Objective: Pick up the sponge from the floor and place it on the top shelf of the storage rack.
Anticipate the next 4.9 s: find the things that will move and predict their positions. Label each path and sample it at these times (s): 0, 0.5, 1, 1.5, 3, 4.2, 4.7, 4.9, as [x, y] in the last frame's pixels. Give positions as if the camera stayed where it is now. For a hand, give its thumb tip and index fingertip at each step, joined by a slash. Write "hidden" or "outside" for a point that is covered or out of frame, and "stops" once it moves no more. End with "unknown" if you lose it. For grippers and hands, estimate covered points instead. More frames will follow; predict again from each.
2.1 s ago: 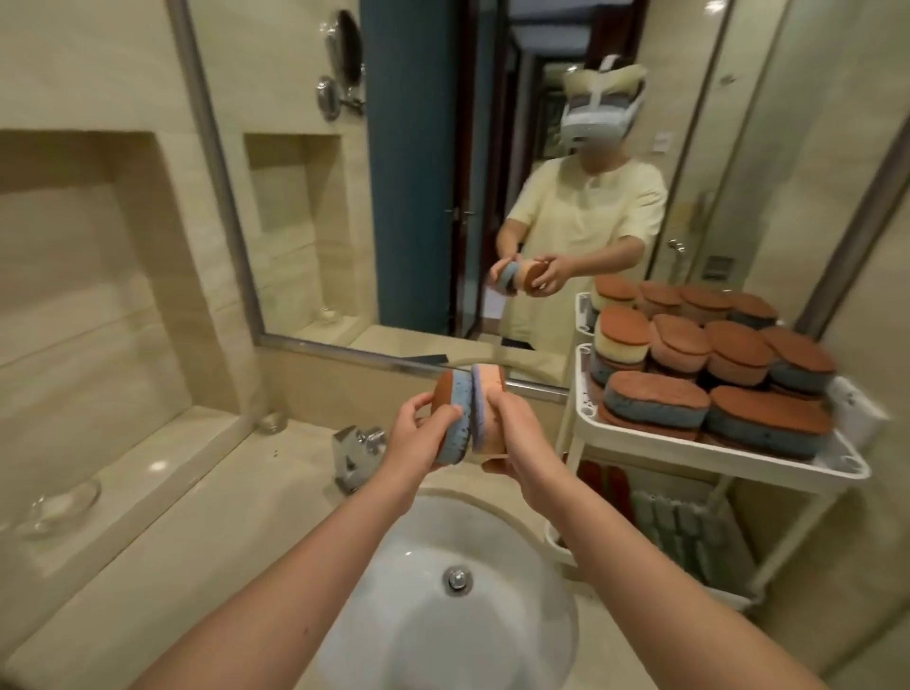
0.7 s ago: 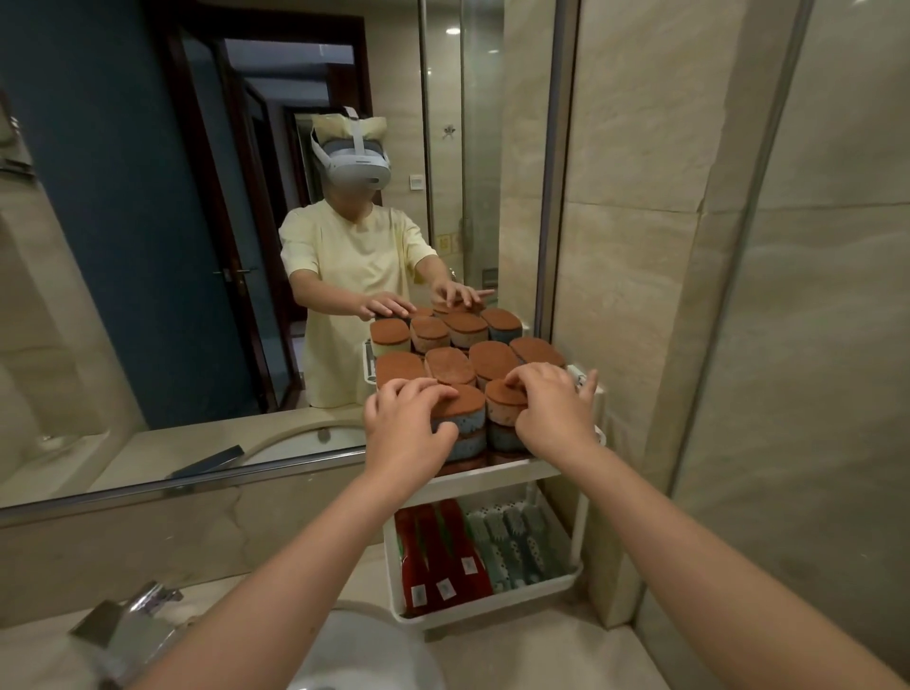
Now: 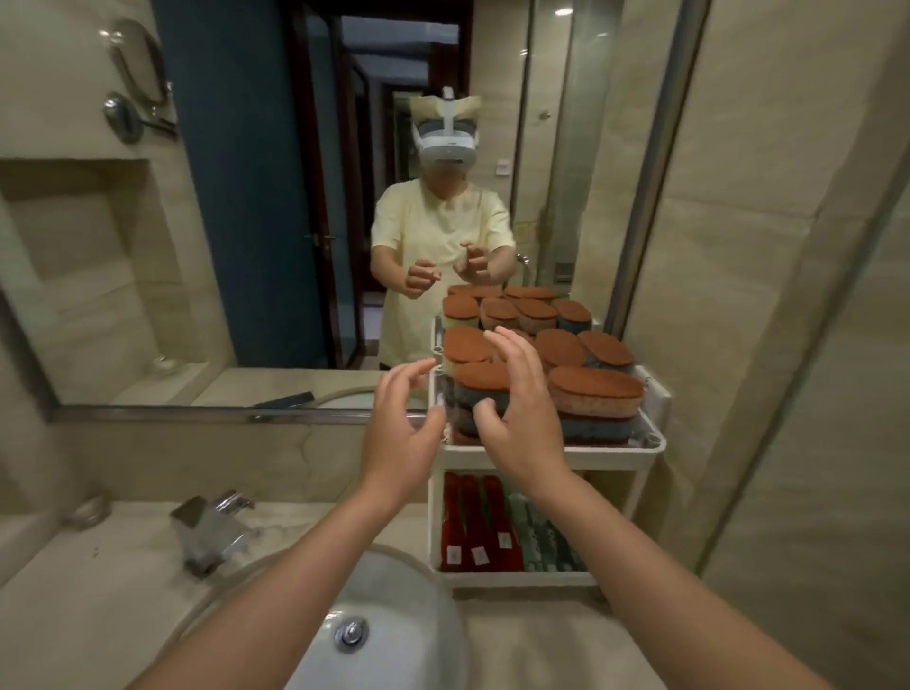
left hand: [439, 403]/[439, 361] [134, 604]/[119, 559] outside unknown
right hand: [484, 398]/[482, 335] [204, 585]/[193, 528] outside unknown

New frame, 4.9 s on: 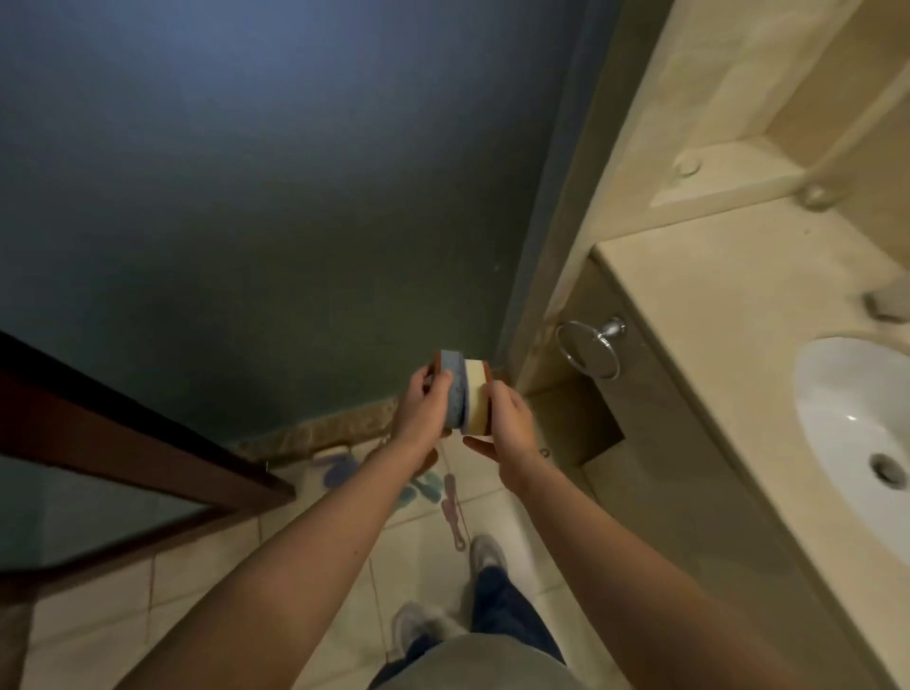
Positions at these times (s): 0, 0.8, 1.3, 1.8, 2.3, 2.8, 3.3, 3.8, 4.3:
blue sponge with brown top: [449, 388] outside outside outside hidden hidden hidden hidden hidden
yellow sponge with brown top: [478, 396] outside outside outside hidden hidden hidden hidden hidden
left hand: [446, 370]/[440, 363] [879, 296]/[867, 246] outside outside unknown
right hand: [486, 391]/[474, 388] outside outside outside unknown

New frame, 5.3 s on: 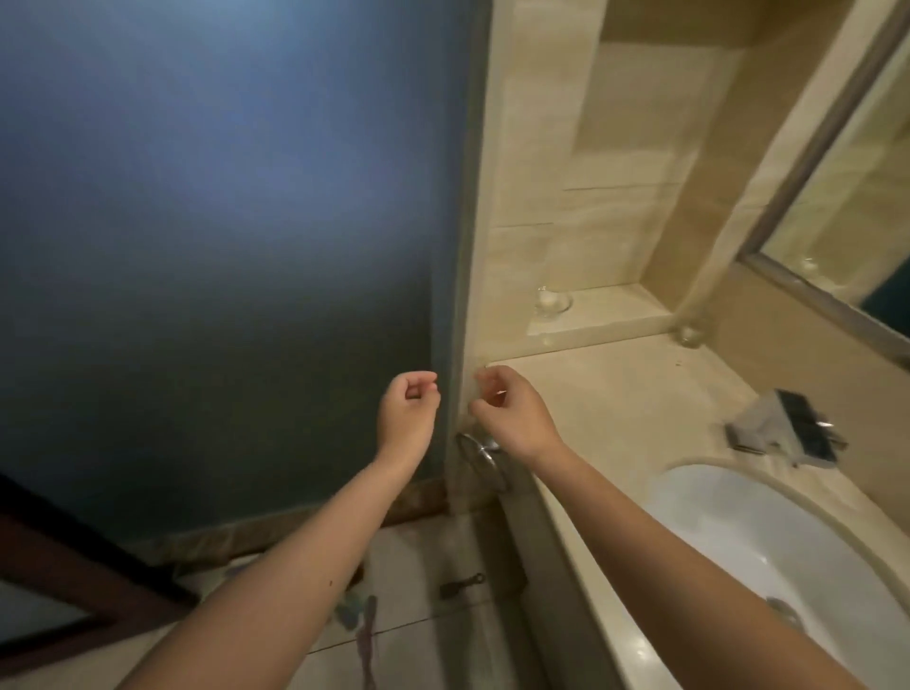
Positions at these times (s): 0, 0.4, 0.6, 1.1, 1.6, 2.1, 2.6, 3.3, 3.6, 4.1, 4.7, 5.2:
blue sponge with brown top: hidden [336, 574] [336, 574] [336, 574] [336, 574] [335, 574] [298, 571] [271, 576] [265, 563] [241, 506] [250, 408] [376, 363]
blue sponge with brown top: hidden [290, 577] [290, 577] [290, 577] [290, 577] [290, 577] [290, 577] [293, 577] [294, 562] [275, 500] [277, 409] [402, 376]
left hand: [431, 386]/[437, 376] [273, 425]/[278, 415] [241, 451]/[247, 440] [281, 528]/[282, 517] [322, 574]/[319, 567] [329, 580]/[322, 573] [289, 566]/[289, 581] [259, 576]/[259, 587] [253, 561]/[259, 572] [224, 505]/[228, 512] [228, 398]/[242, 395] [370, 360]/[386, 350]
right hand: [473, 403]/[474, 380] [313, 443]/[326, 417] [283, 463]/[299, 440] [304, 528]/[310, 511] [336, 574]/[336, 558] [341, 573]/[350, 555] [301, 563]/[302, 556] [293, 571]/[298, 569] [297, 555]/[300, 553] [279, 495]/[287, 488] [279, 398]/[303, 390] [388, 370]/[420, 350]

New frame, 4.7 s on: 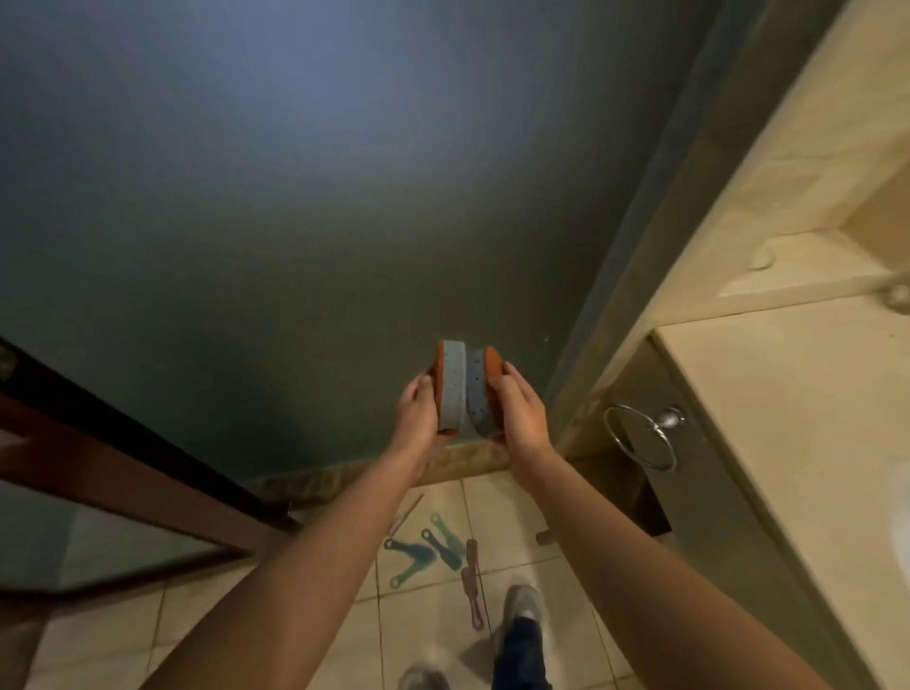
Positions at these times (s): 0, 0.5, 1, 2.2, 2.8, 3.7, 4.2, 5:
blue sponge with brown top: [451, 386] [705, 366] outside hidden hidden hidden hidden hidden
blue sponge with brown top: [485, 390] [751, 389] outside hidden hidden hidden hidden hidden
left hand: [428, 374]/[435, 368] [668, 354]/[682, 339] outside unknown
right hand: [492, 379]/[503, 364] [716, 375]/[732, 342] outside unknown

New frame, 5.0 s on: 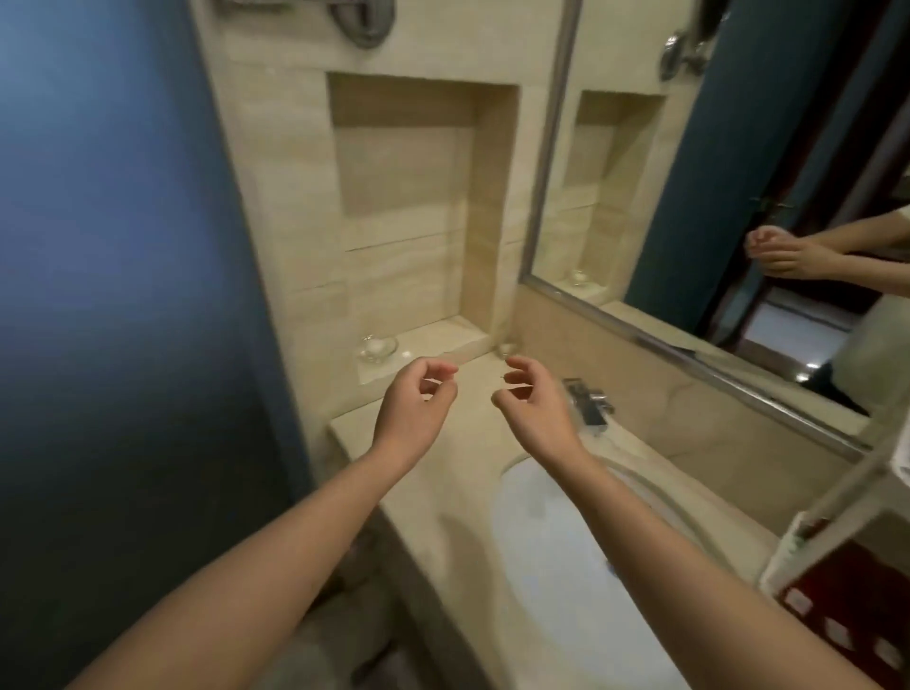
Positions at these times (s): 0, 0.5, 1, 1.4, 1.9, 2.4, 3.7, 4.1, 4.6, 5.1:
left hand: [452, 382]/[457, 373] [32, 551]/[40, 531] outside outside outside outside outside outside outside outside
right hand: [497, 392]/[504, 359] [105, 544]/[132, 499] outside outside outside outside outside outside outside outside

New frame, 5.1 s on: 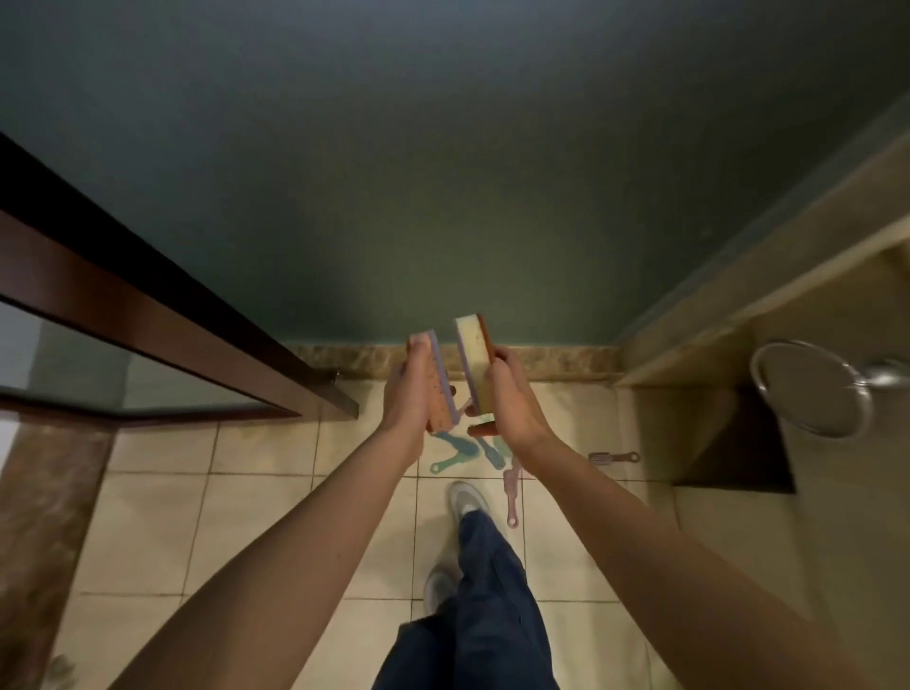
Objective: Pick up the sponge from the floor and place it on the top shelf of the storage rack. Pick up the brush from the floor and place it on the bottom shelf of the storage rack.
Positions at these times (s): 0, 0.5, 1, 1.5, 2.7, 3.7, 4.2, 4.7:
pink sponge with purple underside: [437, 381] [794, 340] hidden hidden hidden hidden hidden hidden
yellow sponge with purple underside: [478, 363] [905, 363] hidden hidden hidden hidden hidden hidden
left hand: [425, 334]/[438, 356] [863, 246]/[791, 284] unknown
right hand: [493, 362]/[483, 346] outside/[883, 323] unknown

